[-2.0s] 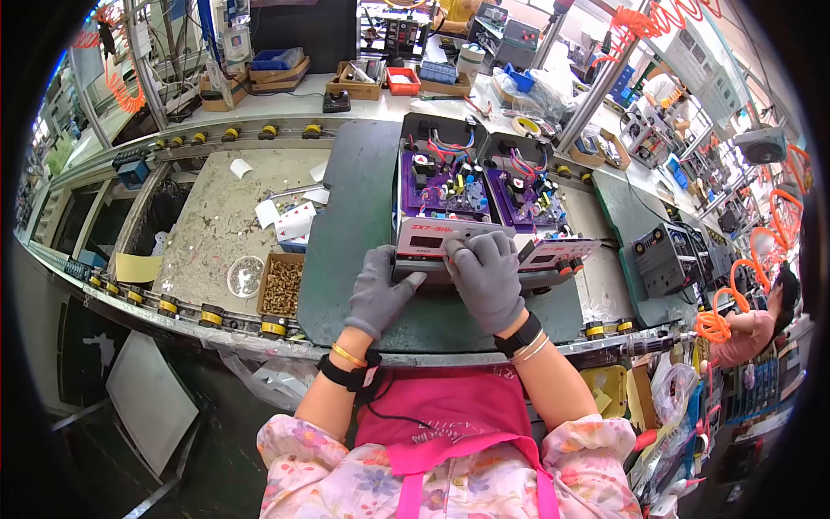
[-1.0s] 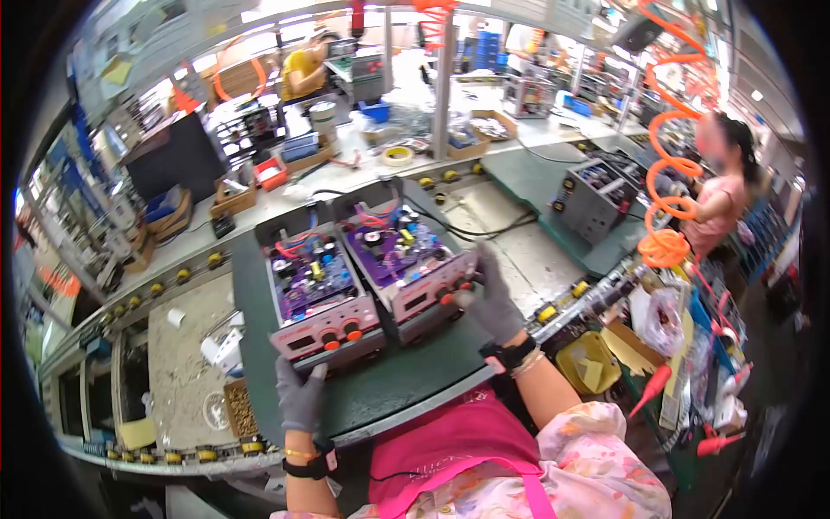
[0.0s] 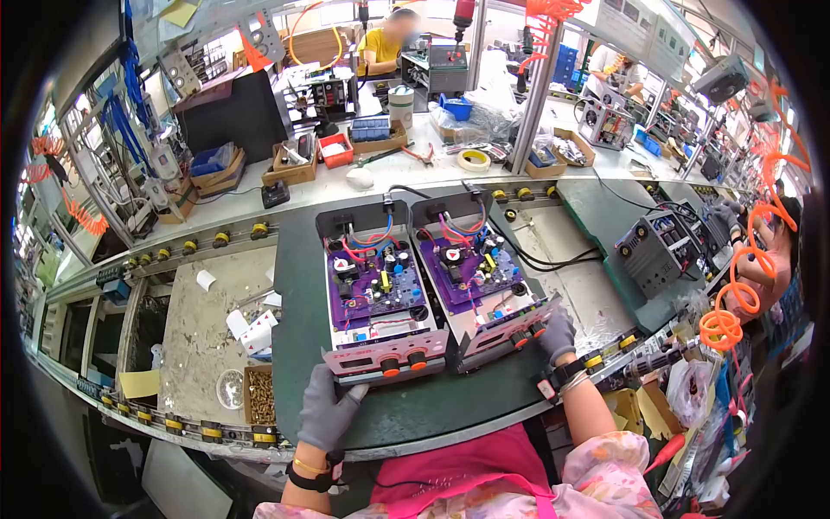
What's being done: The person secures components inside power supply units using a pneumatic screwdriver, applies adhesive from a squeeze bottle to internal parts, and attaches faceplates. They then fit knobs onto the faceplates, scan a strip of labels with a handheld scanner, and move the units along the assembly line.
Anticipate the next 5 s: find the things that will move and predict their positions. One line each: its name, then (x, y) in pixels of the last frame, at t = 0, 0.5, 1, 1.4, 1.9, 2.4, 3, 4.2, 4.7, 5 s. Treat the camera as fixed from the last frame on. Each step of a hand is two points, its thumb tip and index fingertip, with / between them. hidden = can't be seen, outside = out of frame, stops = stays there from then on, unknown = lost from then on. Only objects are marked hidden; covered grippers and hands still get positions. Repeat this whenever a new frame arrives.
power supply unit with faceplate and orange knobs: (376, 293) (306, 310) (74, 333) stops
power supply unit with faceplate and orange knobs: (482, 279) (417, 288) (82, 332) stops
green conveyor pallet: (409, 344) (379, 354) (317, 298) (317, 298) (317, 298) (317, 298) (192, 364) (100, 332) stops
pair of black power cords: (538, 263) (538, 263) (382, 285) (354, 286) (324, 276) (221, 316) (95, 302) stops
green conveyor pallet: (629, 253) (629, 253) (629, 253) (629, 253) (629, 253) (629, 253) (629, 253) (629, 253) (622, 226) (619, 220)
left hand: (366, 386)/(343, 365) (286, 399)/(270, 374) (421, 315)/(411, 291) (355, 294)/(360, 281) (352, 264)/(357, 256) (159, 301)/(172, 303) (279, 414)/(262, 403) (286, 425)/(270, 408) (362, 424)/(342, 409) (362, 421)/(345, 407)
right hand: (537, 325)/(544, 310) (500, 329)/(509, 334) (399, 407)/(391, 398) (410, 405)/(404, 402) (410, 401)/(403, 400) (410, 401)/(404, 400) (410, 403)/(404, 403) (556, 296)/(563, 278) (609, 282)/(614, 270) (617, 278)/(620, 263)

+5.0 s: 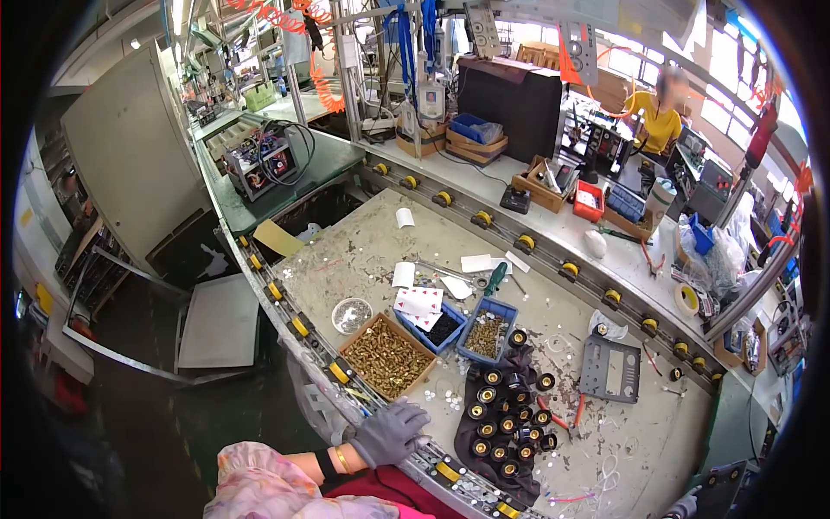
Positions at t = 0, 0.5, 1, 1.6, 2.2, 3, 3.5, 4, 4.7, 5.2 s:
green conveyor pallet: (733, 448) (720, 471) (636, 460) (563, 418) stops
pair of black power cords: hidden hidden (728, 477) (675, 440) outside outside outside outside outside outside
left hand: (428, 439)/(428, 418) (426, 440)/(430, 422) (423, 442)/(429, 423) (520, 376)/(526, 335) (523, 370)/(533, 349) outside outside outside outside outside
right hand: (686, 497)/(699, 486) (681, 489)/(683, 487) (541, 442)/(555, 429) (665, 460)/(688, 437) outside outside unknown

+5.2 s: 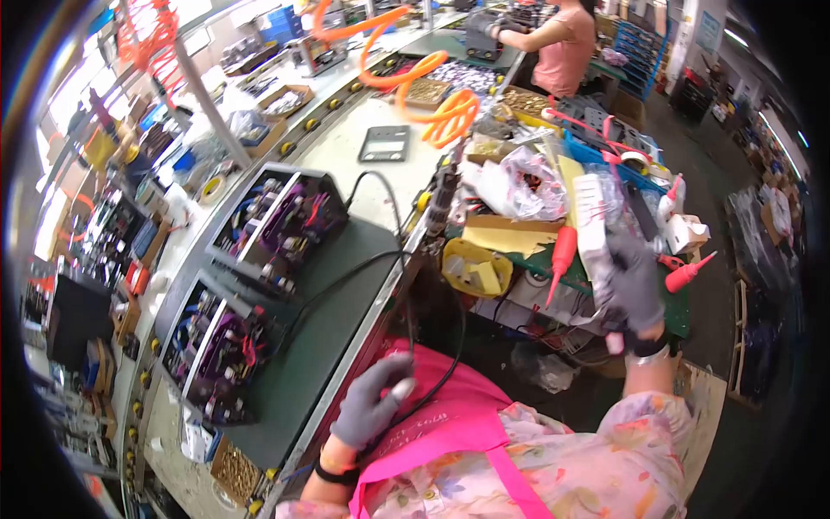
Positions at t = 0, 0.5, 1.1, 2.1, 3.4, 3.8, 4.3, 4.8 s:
bunch of barcode label strips: (594, 240) (236, 442) (227, 474) (231, 473) (243, 456) (229, 451) (233, 447) (258, 465)
pink binder clip: hidden (258, 440) (248, 395) (262, 392) stops
left hand: (410, 385)/(406, 358) (259, 452)/(241, 424) (212, 467)/(202, 448) (210, 476)/(206, 451) (239, 450)/(236, 443) (241, 448)/(235, 442) (230, 455)/(231, 446) (259, 459)/(274, 445)
right hand: (591, 263)/(590, 256) (263, 448)/(262, 430) (244, 416)/(246, 410) (280, 479)/(245, 454) (266, 463)/(253, 444) (265, 464)/(233, 428) (249, 421)/(251, 440) (267, 442)/(246, 452)

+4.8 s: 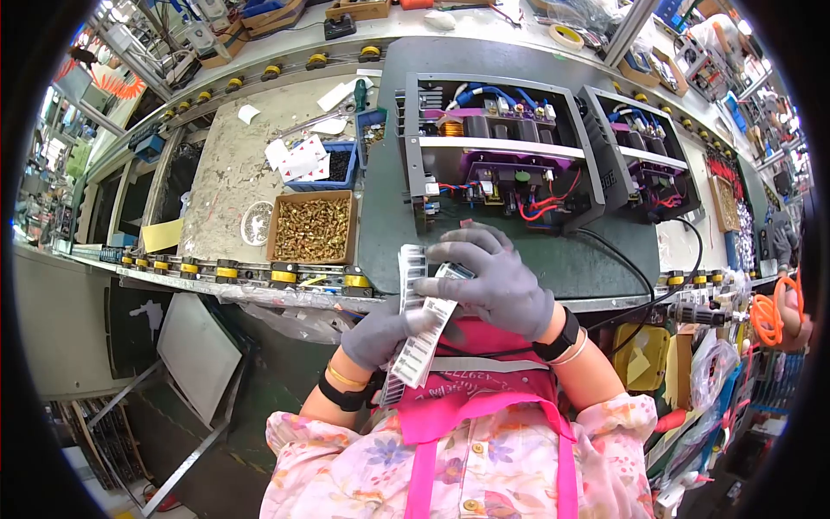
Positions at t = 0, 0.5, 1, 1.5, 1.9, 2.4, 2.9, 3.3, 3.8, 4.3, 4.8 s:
bunch of barcode label strips: (421, 318) (357, 275) (401, 259) (383, 261) (356, 249) (418, 262) (514, 331) (518, 296) (471, 300) (445, 281) (453, 280)
black handheld barcode scanner: hidden hidden hidden hidden hidden hidden (698, 467) (689, 456) (642, 405) (564, 397) (577, 399)
left hand: (429, 311)/(449, 307) (391, 289)/(396, 270) (393, 279)/(406, 271) (390, 276)/(400, 276) (384, 270)/(392, 249) (448, 287)/(455, 260) (530, 326)/(535, 292) (534, 310)/(553, 290) (492, 320)/(514, 301) (467, 315)/(492, 295) (474, 314)/(499, 293)
right hand: (454, 301)/(424, 287) (410, 335)/(411, 301) (441, 295)/(416, 299) (431, 303)/(424, 289) (450, 286)/(451, 259) (580, 341)/(580, 328) (663, 458)/(668, 456) (654, 479)/(653, 482) (618, 441)/(637, 357) (496, 424)/(542, 350) (516, 426)/(561, 351)

